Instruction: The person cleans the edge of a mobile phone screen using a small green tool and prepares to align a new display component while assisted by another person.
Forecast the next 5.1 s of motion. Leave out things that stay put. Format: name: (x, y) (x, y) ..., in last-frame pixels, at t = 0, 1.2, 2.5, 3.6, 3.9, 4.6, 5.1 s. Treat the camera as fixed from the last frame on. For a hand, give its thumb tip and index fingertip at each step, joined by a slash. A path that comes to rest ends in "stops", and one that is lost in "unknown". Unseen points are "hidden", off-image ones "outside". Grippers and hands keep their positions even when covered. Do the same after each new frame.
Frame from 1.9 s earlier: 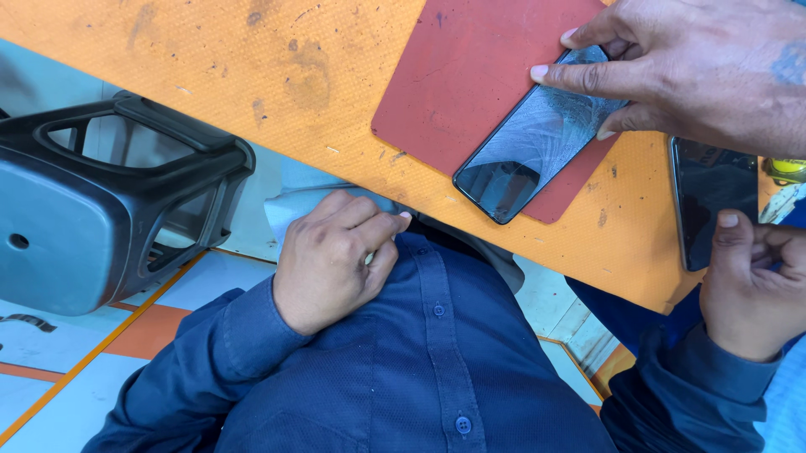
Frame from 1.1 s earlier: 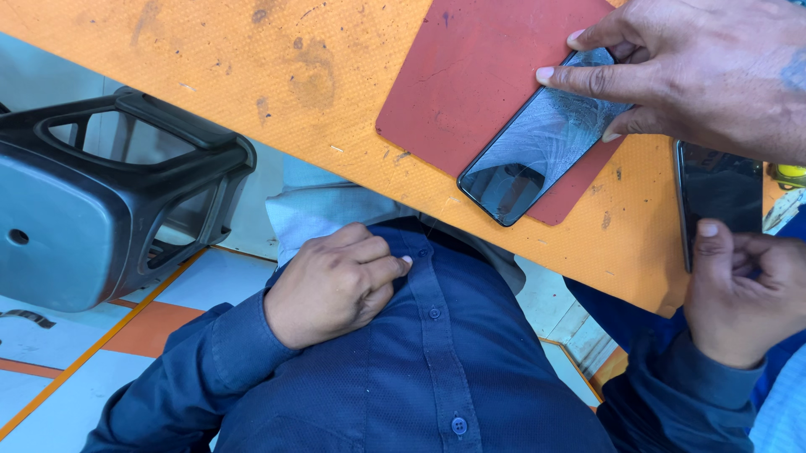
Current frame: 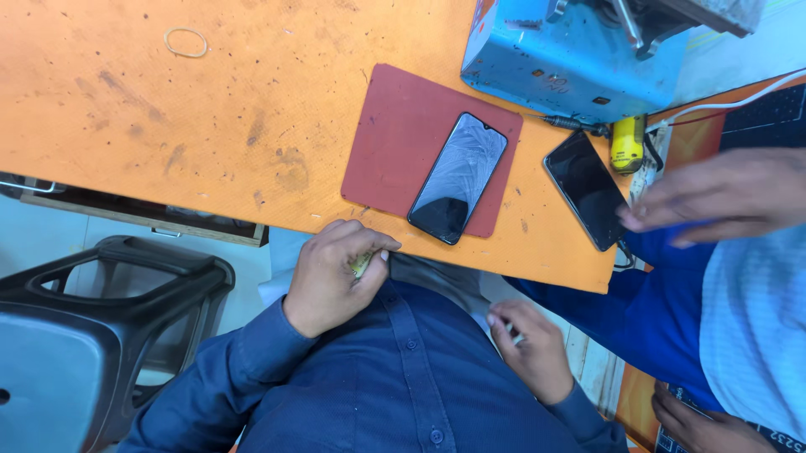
black smartphone with cracked screen: (458, 177) (458, 191) outside outside outside outside outside
small round green-yellow spool: (360, 264) hidden (395, 154) stops
left hand: (381, 257)/(391, 248) (404, 249)/(412, 234) outside unknown
right hand: (490, 322)/(493, 311) (469, 186)/(508, 153) (579, 69)/(622, 6) (663, 47)/outside (665, 45)/outside (664, 53)/outside (633, 50)/outside

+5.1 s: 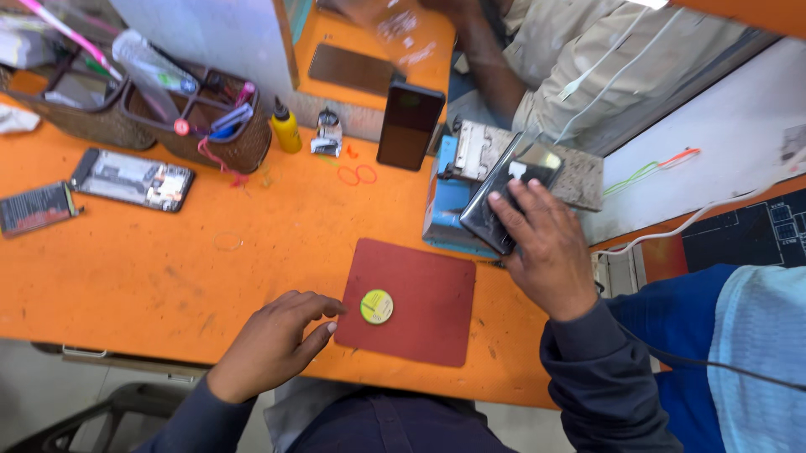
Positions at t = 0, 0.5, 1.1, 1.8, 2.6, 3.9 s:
black smartphone with cracked screen: (511, 194) (500, 207) (489, 206) stops
small round green-yellow spool: (377, 306) (377, 306) (368, 325) (375, 362) (310, 387) (314, 352)
left hand: (332, 330)/(341, 310) (369, 357)/(358, 303) (374, 352)/(360, 301) (379, 383)/(369, 338) (323, 383)/(319, 377) (329, 341)/(323, 342)
right hand: (510, 243)/(492, 196) (475, 252)/(491, 202) (471, 265)/(502, 208) (393, 373)/(377, 331) (470, 389)/(464, 389) (531, 326)/(547, 292)

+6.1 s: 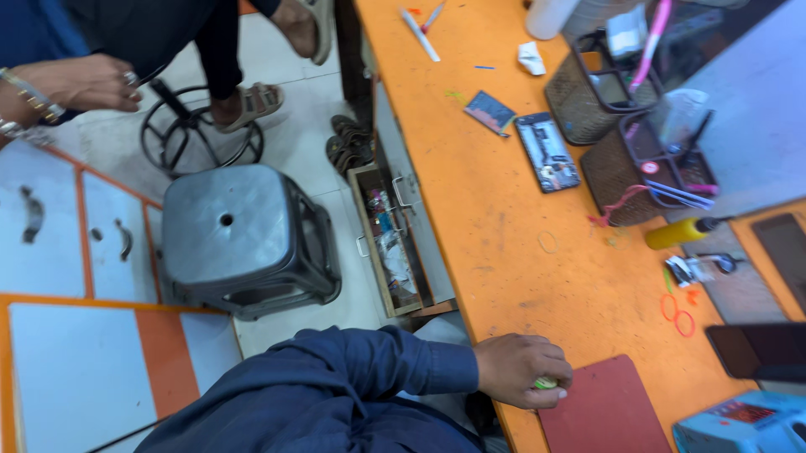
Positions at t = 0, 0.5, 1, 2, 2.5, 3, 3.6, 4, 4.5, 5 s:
small round green-yellow spool: (545, 383) (545, 384) (548, 378) (567, 384) (567, 388) stops
left hand: (561, 401)/(558, 393) (560, 397)/(558, 390) (562, 391)/(560, 385) (585, 397)/(584, 394) (584, 399)/(585, 397) (583, 400)/(583, 396) stops

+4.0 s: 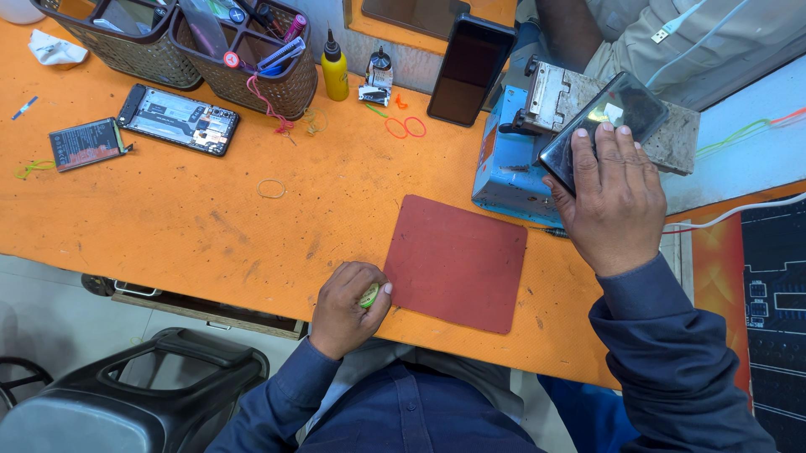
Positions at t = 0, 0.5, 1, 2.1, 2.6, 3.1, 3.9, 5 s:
black smartphone with cracked screen: (602, 131) (603, 133) (587, 184) (463, 293) (467, 284) (471, 286) stops
small round green-yellow spool: (368, 296) (367, 297) (370, 299) (383, 353) (443, 283) (449, 275) stops
left hand: (387, 287)/(383, 285) (386, 289)/(383, 287) (386, 290)/(383, 290) (403, 347)/(398, 340) (455, 283)/(452, 275) (461, 277)/(458, 272) (460, 277)/(453, 272) (463, 280)/(459, 276)
right hand: (543, 180)/(579, 133) (544, 181)/(580, 134) (570, 226)/(574, 189) (462, 337)/(457, 320) (491, 303)/(499, 300) (490, 305)/(501, 303) (496, 306)/(506, 309) (498, 310)/(508, 275)

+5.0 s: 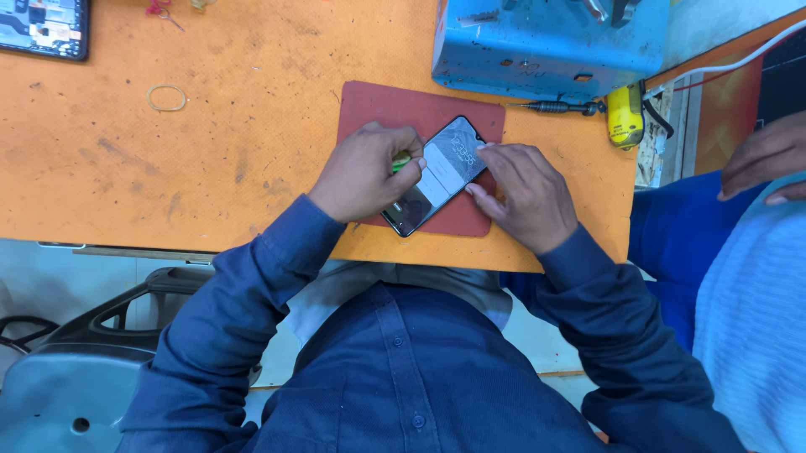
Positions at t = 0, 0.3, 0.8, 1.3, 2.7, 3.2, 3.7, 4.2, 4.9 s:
small round green-yellow spool: (399, 164) (406, 235) (405, 243) (374, 171) hidden hidden (321, 226) (240, 248) (218, 259)
left hand: (421, 165)/(416, 160) (420, 229)/(416, 217) (417, 246)/(414, 233) (389, 170)/(387, 151) (391, 173)/(393, 154) (363, 188)/(365, 174) (333, 226)/(328, 208) (257, 240)/(254, 234) (241, 245)/(238, 239)
right hand: (469, 194)/(477, 150) (452, 227)/(435, 221) (477, 232)/(465, 225) (478, 130)/(501, 130) (522, 151)/(549, 162) (505, 176)/(531, 190) (448, 199)/(451, 207) (404, 226)/(385, 230) (403, 227)/(385, 232)

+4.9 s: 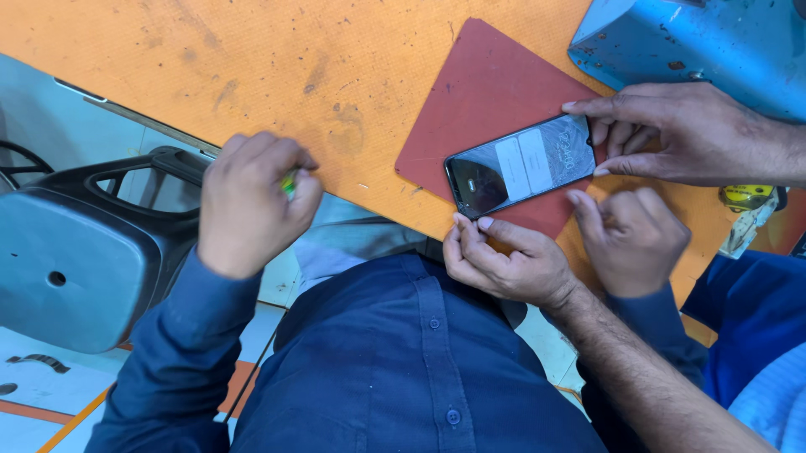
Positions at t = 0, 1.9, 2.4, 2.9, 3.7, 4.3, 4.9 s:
small round green-yellow spool: (288, 185) hidden hidden hidden (390, 139) (398, 142) (387, 142)
left hand: (317, 178)/(317, 170) (417, 197)/(427, 173) (428, 193)/(438, 167) (430, 178)/(437, 162) (413, 129)/(420, 115) (420, 139)/(428, 117) (404, 142)/(412, 121)
right hand: (491, 216)/(468, 213) (635, 183)/(621, 188) (601, 182)/(602, 167) (596, 181)/(597, 175) (620, 262)/(620, 270) (529, 231)/(528, 223) (576, 225)/(595, 254)

